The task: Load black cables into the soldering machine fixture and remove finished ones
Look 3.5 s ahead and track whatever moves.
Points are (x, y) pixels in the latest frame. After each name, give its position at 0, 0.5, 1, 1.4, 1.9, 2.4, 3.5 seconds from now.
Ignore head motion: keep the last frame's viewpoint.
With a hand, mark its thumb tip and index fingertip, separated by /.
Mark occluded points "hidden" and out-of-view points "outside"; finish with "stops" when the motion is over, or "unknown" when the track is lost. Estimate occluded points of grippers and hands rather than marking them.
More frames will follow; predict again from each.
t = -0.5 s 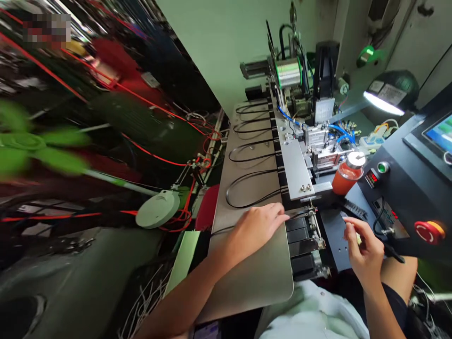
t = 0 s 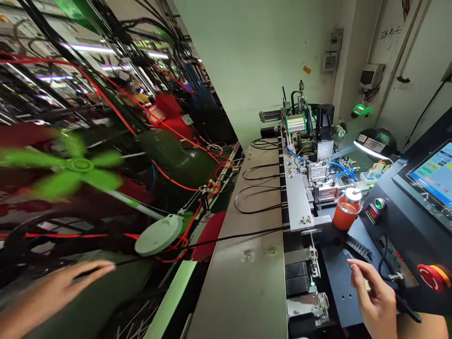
black cable: (226, 257) (229, 253) (231, 249) (235, 257) (226, 253) (226, 253) (220, 252)
right hand: (355, 271)/(349, 265) (349, 273)/(343, 266) (334, 271)/(331, 275) (333, 268)/(331, 277) (340, 259)/(341, 273) (335, 255)/(333, 266) (327, 247)/(325, 258)

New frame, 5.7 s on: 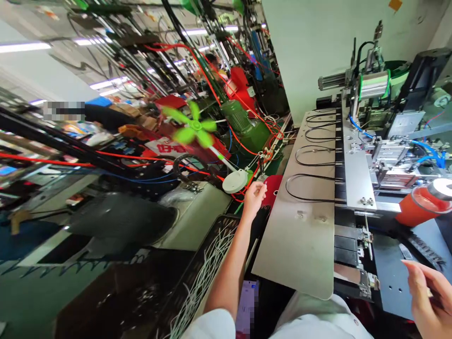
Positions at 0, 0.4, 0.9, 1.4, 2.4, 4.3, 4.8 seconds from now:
black cable: (247, 205) (284, 220) (287, 222) (282, 218) (279, 219) hidden hidden
small flat metal tool: (408, 254) (413, 253) (421, 251) (415, 246) hidden outside outside
left hand: (264, 186)/(264, 188) (375, 230)/(374, 238) (383, 247)/(377, 252) (363, 227)/(359, 236) (363, 228)/(359, 232) unknown
right hand: (409, 274)/(409, 262) (395, 258)/(385, 258) (395, 255)/(392, 260) (405, 249)/(400, 257) (376, 228)/(377, 241) (444, 267)/(423, 259) outside

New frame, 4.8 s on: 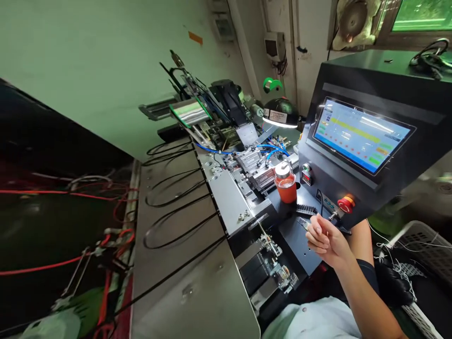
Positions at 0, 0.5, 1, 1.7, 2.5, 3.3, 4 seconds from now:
black cable: hidden (107, 322) (145, 321) (141, 325) (144, 322) (131, 327) (131, 327)
small flat metal tool: (304, 225) (296, 230) (294, 229) (292, 225) hidden hidden hidden
right hand: (319, 215)/(323, 234) (301, 237)/(298, 245) (281, 249)/(281, 255) (290, 233)/(290, 239) (268, 234)/(275, 245) (272, 232)/(277, 243) (281, 242)/(271, 245)

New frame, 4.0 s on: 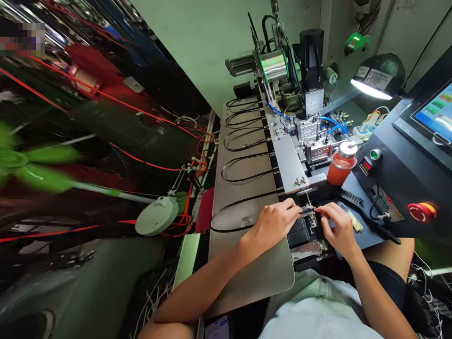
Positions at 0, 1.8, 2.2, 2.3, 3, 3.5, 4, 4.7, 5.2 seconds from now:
black cable: (211, 224) (218, 198) stops
black cable: hidden (200, 251) (170, 239) (172, 249) (209, 243) (203, 251) (209, 259) (204, 262) (214, 256)
left hand: (299, 216)/(298, 216) (199, 240)/(196, 240) (192, 202)/(198, 203) (229, 195)/(232, 196) (317, 219)/(316, 226) (308, 210)/(307, 219) (303, 208)/(304, 219) stops

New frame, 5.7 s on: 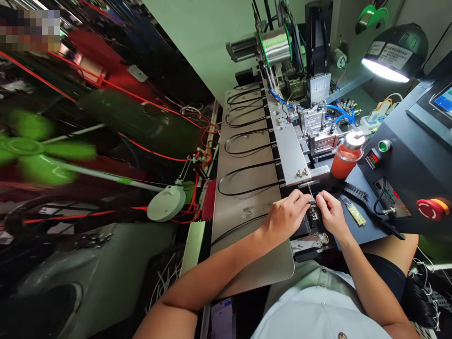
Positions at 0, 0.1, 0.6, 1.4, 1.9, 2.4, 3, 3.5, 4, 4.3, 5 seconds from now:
black cable: (215, 240) (215, 241) (214, 234) hidden hidden (150, 204) (218, 223) (223, 224) (218, 219) stops
right hand: (318, 196)/(322, 209) (317, 197)/(322, 209) (324, 200)/(318, 202) (354, 221)/(345, 220) (349, 217)/(339, 218) (347, 219)/(339, 220) (334, 219)/(329, 218) (330, 214)/(328, 221) (335, 205)/(334, 212) (334, 205)/(334, 213) (323, 205)/(314, 202)

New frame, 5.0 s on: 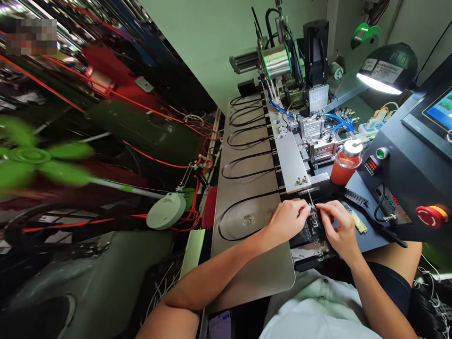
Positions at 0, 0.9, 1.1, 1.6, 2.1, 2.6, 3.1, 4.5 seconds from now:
black cable: (219, 227) (214, 226) (210, 222) (214, 225) (214, 226) (220, 196) stops
black cable: hidden hidden hidden hidden hidden hidden (194, 244) (213, 237)
left hand: (308, 207)/(310, 217) (308, 211)/(312, 209) (306, 215)/(314, 212) (301, 215)/(300, 216) (301, 215)/(298, 217) (260, 205)/(266, 201) (208, 230)/(211, 236) (320, 220)/(319, 227)
right hand: (324, 212)/(315, 209) (318, 204)/(320, 215) (317, 203)/(320, 216) (324, 213)/(315, 210) (327, 216)/(318, 214) unknown

